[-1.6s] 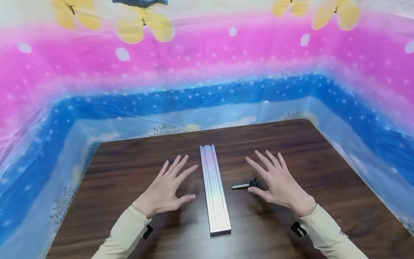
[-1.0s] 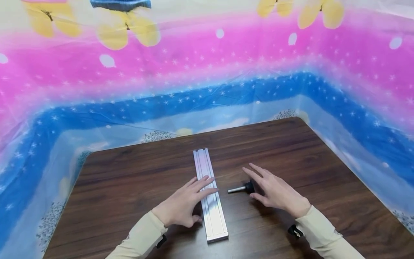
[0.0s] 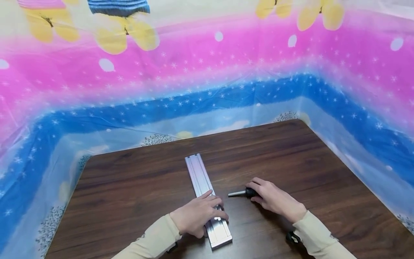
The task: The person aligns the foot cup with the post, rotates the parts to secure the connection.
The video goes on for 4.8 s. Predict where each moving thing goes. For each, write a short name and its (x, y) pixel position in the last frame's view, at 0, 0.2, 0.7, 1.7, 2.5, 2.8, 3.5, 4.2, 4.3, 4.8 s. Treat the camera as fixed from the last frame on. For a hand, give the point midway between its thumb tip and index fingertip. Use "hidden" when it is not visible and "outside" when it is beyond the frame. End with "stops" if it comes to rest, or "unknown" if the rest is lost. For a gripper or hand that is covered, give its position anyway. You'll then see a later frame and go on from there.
silver aluminum post: (207, 197) (199, 201) (178, 203) (169, 212) (166, 212) (165, 210) (164, 209) stops
black foot cup with threaded stem: (245, 193) (247, 192) (248, 189) (234, 189) (231, 189) (230, 191) (230, 191) stops
left hand: (211, 220) (213, 219) (206, 202) (198, 199) (196, 199) (196, 199) (195, 198) stops
right hand: (242, 189) (245, 188) (246, 185) (235, 183) (232, 181) (233, 183) (232, 185) (234, 186) (232, 184) (230, 188)

